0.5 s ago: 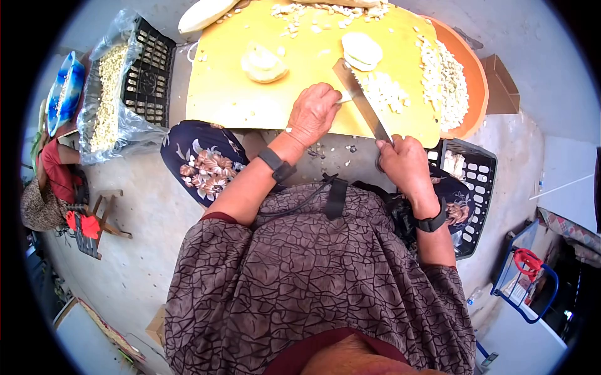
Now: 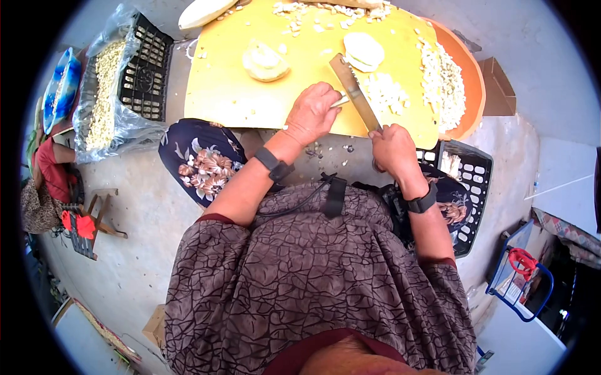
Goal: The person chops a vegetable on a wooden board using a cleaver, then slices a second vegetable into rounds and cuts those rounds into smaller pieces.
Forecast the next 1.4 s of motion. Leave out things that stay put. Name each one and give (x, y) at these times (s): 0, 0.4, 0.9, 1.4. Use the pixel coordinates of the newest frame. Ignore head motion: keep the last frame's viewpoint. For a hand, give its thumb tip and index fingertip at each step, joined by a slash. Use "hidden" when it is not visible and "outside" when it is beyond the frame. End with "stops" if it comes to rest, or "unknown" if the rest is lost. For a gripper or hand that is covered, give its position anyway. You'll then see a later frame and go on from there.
steel cleaver: (358, 97) (351, 99) (348, 95) (345, 87)
right hand: (372, 135)/(379, 144) (370, 140)/(379, 149) (367, 136)/(374, 145) (362, 128)/(368, 134)

